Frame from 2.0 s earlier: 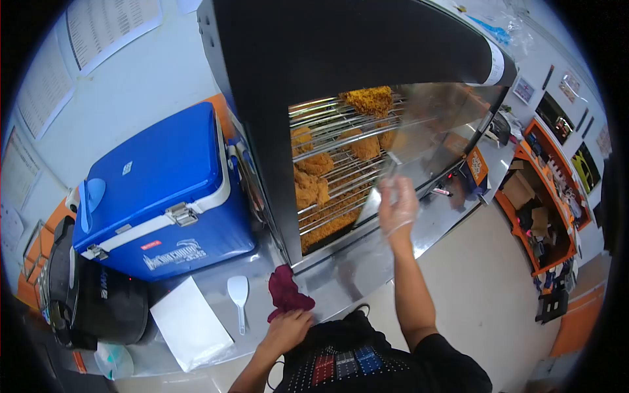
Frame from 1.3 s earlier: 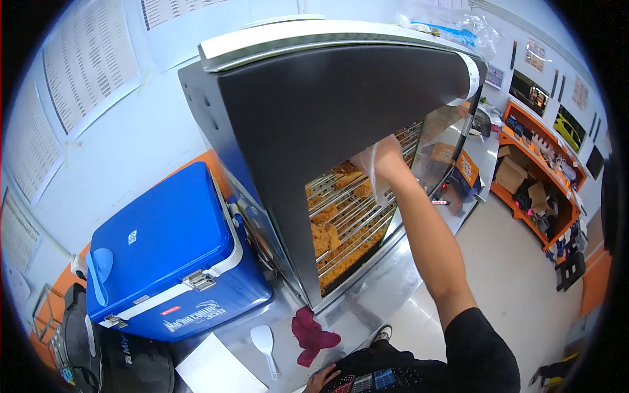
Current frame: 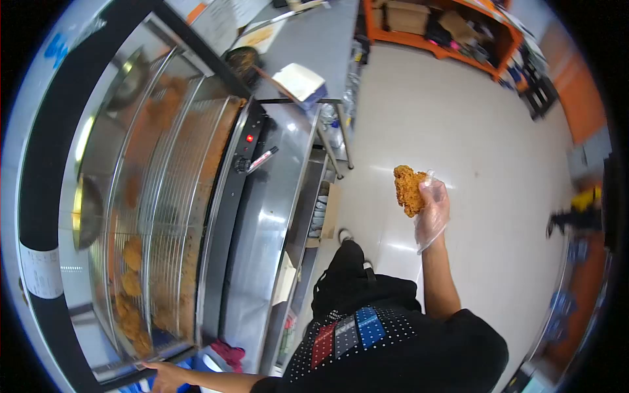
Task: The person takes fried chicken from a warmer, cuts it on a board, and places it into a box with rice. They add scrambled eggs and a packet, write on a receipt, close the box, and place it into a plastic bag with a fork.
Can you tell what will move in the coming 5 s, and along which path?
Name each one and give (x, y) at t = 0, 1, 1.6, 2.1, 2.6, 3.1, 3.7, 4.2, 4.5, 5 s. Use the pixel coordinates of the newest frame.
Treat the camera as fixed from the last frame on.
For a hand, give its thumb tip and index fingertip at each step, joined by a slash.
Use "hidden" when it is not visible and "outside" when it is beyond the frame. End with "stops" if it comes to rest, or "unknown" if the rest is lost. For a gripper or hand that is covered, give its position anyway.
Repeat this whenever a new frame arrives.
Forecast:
piece of fried chicken: (409, 190) (266, 28) (257, 33) stops
white-handled knife: (280, 17) (280, 17) (266, 22) (259, 19) (262, 27) (266, 32) (262, 25) (266, 35) (262, 27) (265, 35)
left hand: (143, 362)/(141, 387) (312, 17)/(302, 19) (303, 16)/(297, 20) (261, 14)/(258, 15) (244, 23)/(242, 24) (246, 31)/(244, 31) (242, 21)/(235, 20) (244, 33)/(238, 33) (237, 23)/(232, 22) (240, 31)/(237, 33)
right hand: (421, 185)/(424, 182) (269, 21)/(270, 25) (283, 18)/(283, 16) (279, 10)/(282, 11) (280, 20)/(281, 18) (282, 24)/(285, 23) (278, 15)/(283, 17) (281, 26)/(285, 25) (278, 17)/(281, 18) (280, 25)/(284, 23)

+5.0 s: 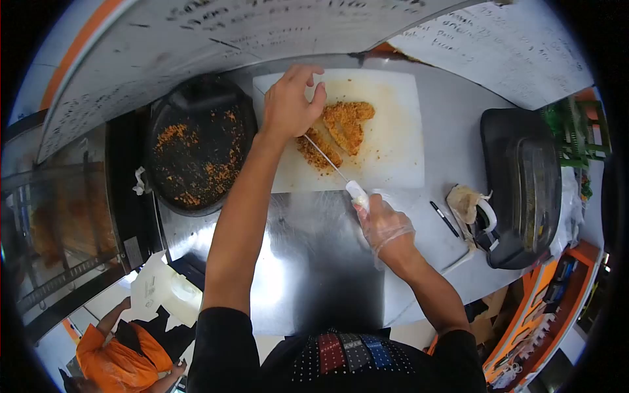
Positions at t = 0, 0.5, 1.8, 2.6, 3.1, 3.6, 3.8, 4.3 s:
piece of fried chicken: (334, 132) (334, 132) (334, 132) (324, 126) (322, 130) (341, 125) (343, 138) (342, 113)
white-handled knife: (329, 161) (348, 159) (415, 165) (397, 143) stops
paper takeout box with rice: (175, 290) (175, 290) (175, 290) (175, 290) (176, 296) (194, 268) (204, 273) (205, 275)
left hand: (321, 89)/(320, 76) (346, 77)/(344, 73) (262, 192)/(261, 186) (240, 367)/(239, 363) (185, 338)/(181, 334) (198, 298)/(173, 283) (205, 304)/(179, 288) (207, 307)/(182, 290)
right hand: (357, 207)/(373, 207) (381, 214)/(393, 211) (419, 218)/(429, 216) (306, 159)/(299, 139) (309, 157)/(310, 133) (328, 152)/(321, 130) (323, 137)/(329, 131) (310, 108)/(328, 115)

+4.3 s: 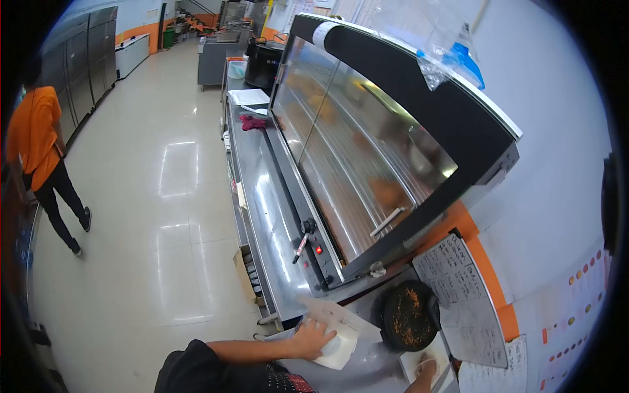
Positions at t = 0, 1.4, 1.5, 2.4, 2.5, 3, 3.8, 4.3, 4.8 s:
piece of fried chicken: (423, 366) (344, 342) (340, 347) outside stops
paper takeout box with rice: (334, 342) (323, 338) (323, 340) (350, 385) stops
left hand: (319, 354)/(335, 333) (314, 349)/(325, 328) (315, 349)/(325, 328) outside outside outside (320, 283)/(318, 266) (319, 288)/(318, 269) (291, 328)/(288, 315)
right hand: (424, 354)/(422, 362) (340, 344)/(352, 338) (350, 351)/(357, 345) outside outside outside outside outside outside

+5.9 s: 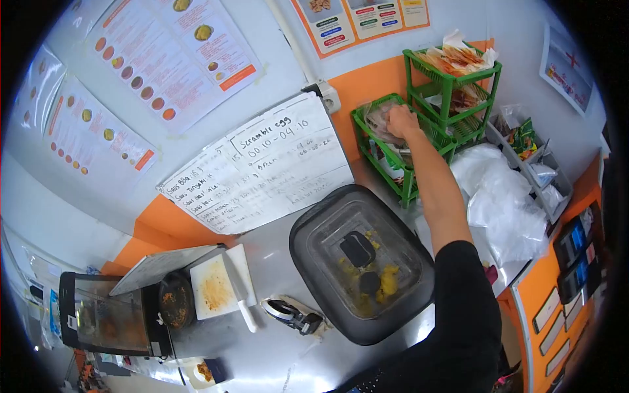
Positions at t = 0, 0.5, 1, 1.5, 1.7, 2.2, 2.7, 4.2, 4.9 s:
clear packet of green sauce: hidden (383, 142) (234, 352) (442, 166) (404, 136) hidden hidden hidden hidden
clear packet of green sauce: hidden hidden hidden hidden hidden (380, 120) (387, 96) (188, 375) hidden

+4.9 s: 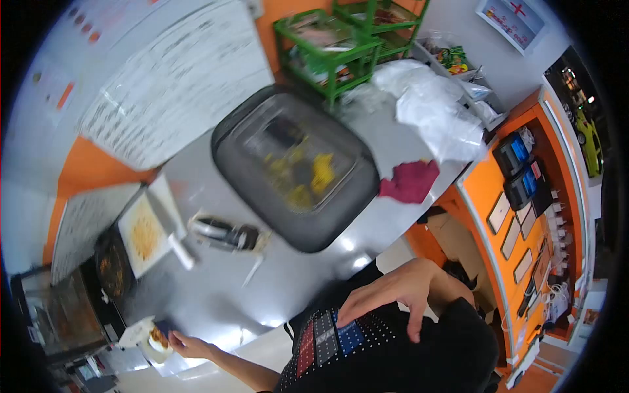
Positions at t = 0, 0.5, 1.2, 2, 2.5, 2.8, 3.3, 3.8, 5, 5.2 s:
clear packet of dark red sauce: hidden (374, 42) (374, 42) (392, 41) (408, 70) (340, 311) (231, 380) (144, 352) hidden hidden
left hand: (174, 333)/(172, 333) (281, 348)/(284, 349) (321, 296)/(325, 300) (324, 294)/(329, 297) (321, 305)/(317, 304) (311, 343)/(293, 345) (227, 381)/(223, 376) (139, 355)/(140, 353) (142, 345)/(133, 345) (158, 337)/(152, 336)
right hand: (407, 339)/(342, 322) (428, 31)/(426, 32) (397, 51)/(396, 48) (396, 35)/(395, 36) (414, 63)/(405, 62) (342, 298)/(337, 297) (231, 376)/(223, 373) (182, 347)/(175, 340) (270, 296)/(272, 289) (367, 218)/(370, 211)

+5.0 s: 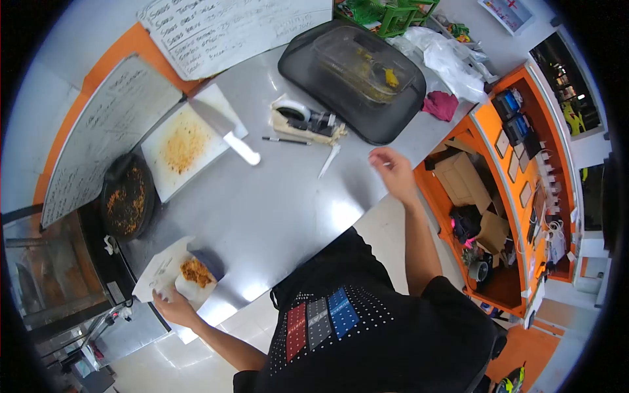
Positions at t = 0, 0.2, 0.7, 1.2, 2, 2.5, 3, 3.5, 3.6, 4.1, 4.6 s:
black mesh food cover: (354, 79) (354, 79) (355, 77) (392, 16) outside outside stops
dark gray serving spoon: hidden hidden hidden hidden (350, 100) (368, 98) (365, 88) (364, 108) (364, 106) (372, 101) (373, 100)
left hand: (168, 289)/(154, 292) (203, 259)/(193, 261) (369, 131)/(366, 138) (376, 24)/(393, 20) outside (403, 101)/(376, 90) (410, 106)/(377, 91) (408, 104)/(377, 92) (407, 103)/(377, 91) (407, 107)/(377, 91) (407, 110)/(378, 91)
right hand: (375, 158)/(374, 153) (427, 112)/(425, 111) (428, 82)/(417, 83) (450, 60)/(448, 57) (391, 85)/(390, 78) (409, 74)/(402, 72) (406, 75)/(399, 71) (405, 87)/(397, 86) (405, 82)/(397, 82) (412, 80)/(407, 77) (412, 87)/(407, 81)

